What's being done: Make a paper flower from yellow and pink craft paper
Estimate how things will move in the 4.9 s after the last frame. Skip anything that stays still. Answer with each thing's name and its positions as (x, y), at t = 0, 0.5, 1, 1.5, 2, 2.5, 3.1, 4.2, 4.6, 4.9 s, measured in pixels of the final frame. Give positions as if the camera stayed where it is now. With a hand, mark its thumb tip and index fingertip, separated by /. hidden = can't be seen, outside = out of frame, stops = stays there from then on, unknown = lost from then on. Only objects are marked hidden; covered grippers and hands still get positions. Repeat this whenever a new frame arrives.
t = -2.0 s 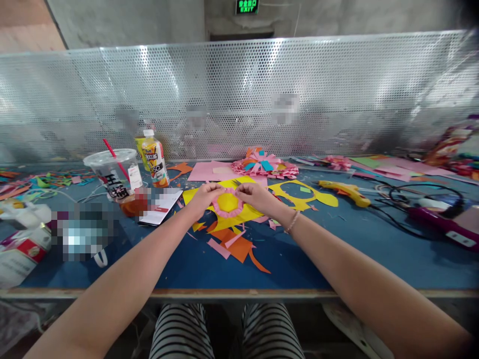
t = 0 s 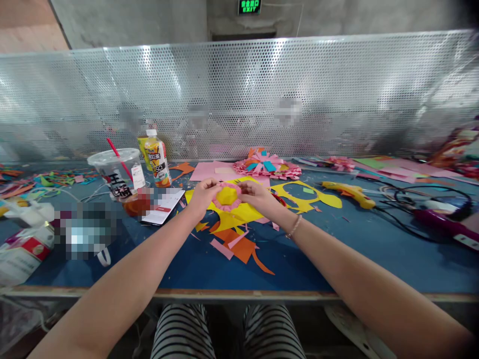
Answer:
yellow paper flower with pink ruffled rim: (227, 196) (229, 195) (233, 194) (234, 194) (238, 190) (237, 190) (233, 187) (238, 181) (236, 178) (235, 182)
left hand: (222, 188)/(220, 188) (224, 187)/(221, 187) (229, 192)/(227, 189) (241, 204)/(240, 197) (243, 202)/(236, 190) (234, 197)/(234, 191) (228, 193)/(228, 191) (234, 192)/(235, 184) (230, 186)/(231, 189) (229, 187)/(229, 190)
right hand: (237, 195)/(235, 188) (240, 193)/(239, 185) (244, 187)/(244, 181) (244, 186)/(246, 179) (250, 182)/(253, 175) (251, 182)/(253, 176) (243, 197)/(244, 183) (245, 189)/(249, 185) unknown

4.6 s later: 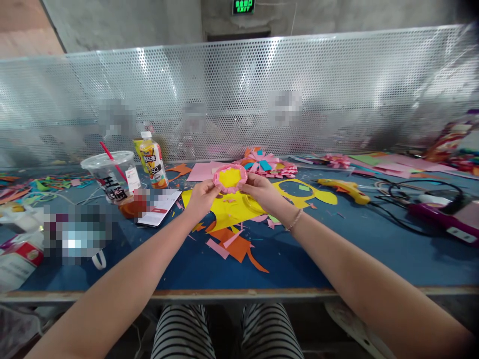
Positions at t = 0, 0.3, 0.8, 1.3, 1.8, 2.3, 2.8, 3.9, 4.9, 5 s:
yellow paper flower with pink ruffled rim: (230, 177) (230, 182) (233, 184) (226, 180) (223, 181) (225, 181) (224, 184) (225, 186) (226, 195) (227, 196)
left hand: (224, 186)/(226, 189) (223, 187)/(224, 190) (225, 185)/(224, 188) (216, 182)/(215, 188) (214, 182)/(213, 187) (215, 183)/(214, 186) (214, 183)/(212, 189) (215, 181)/(214, 188) (224, 188)/(223, 190) (224, 188)/(222, 192)

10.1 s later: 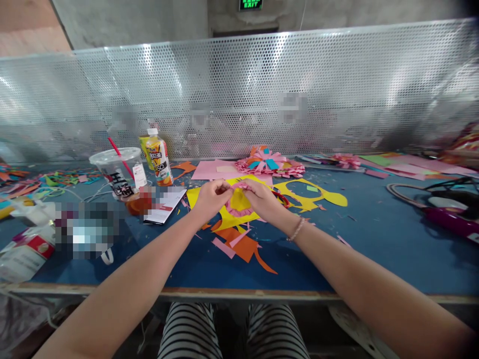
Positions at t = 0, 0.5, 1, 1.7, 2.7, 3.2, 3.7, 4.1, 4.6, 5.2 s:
right hand: (245, 190)/(241, 193) (244, 192)/(242, 195) (239, 194)/(241, 197) (240, 195)/(238, 200) (245, 202)/(242, 198) (242, 190)/(245, 194) (238, 193)/(241, 196) (235, 196)/(240, 200) (236, 198)/(237, 198) (238, 199)/(236, 198)

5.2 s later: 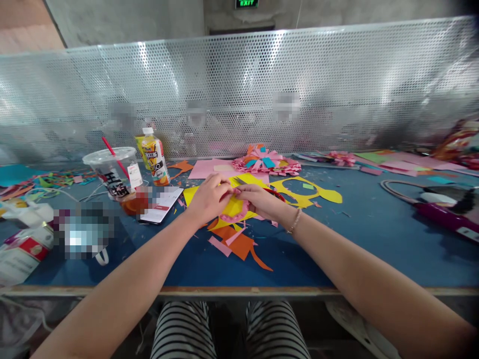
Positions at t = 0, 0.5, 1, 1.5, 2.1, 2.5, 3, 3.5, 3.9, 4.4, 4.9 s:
yellow paper flower with pink ruffled rim: (234, 204) (233, 203) (233, 202) (237, 192) (228, 195) (227, 194) stops
left hand: (231, 193)/(234, 193) (228, 189)/(230, 191) (219, 182)/(218, 183) (210, 181)/(215, 181) (225, 188)/(227, 188) (224, 186)/(226, 188) (220, 184)/(222, 184) (220, 184)/(222, 185) (222, 184)/(223, 186) (220, 184)/(221, 185) (217, 183)/(219, 185)
right hand: (233, 198)/(232, 197) (234, 195)/(233, 195) (235, 195)/(232, 194) (241, 187)/(240, 188) (227, 190)/(228, 187) (224, 194)/(222, 188) (224, 192)/(218, 189) (228, 186)/(225, 188) (226, 191)/(219, 190) (227, 189)/(221, 189) (229, 187)/(225, 191)

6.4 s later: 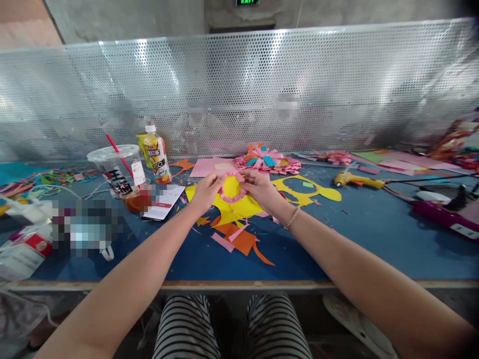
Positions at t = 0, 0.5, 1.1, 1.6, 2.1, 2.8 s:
left hand: (225, 176)/(221, 187) (222, 180)/(220, 181) (227, 187)/(224, 189) stops
right hand: (240, 184)/(236, 175) (237, 187)/(236, 178) (235, 191)/(235, 185) (233, 190)/(235, 189) (233, 192)/(234, 190) (235, 185)/(239, 189)

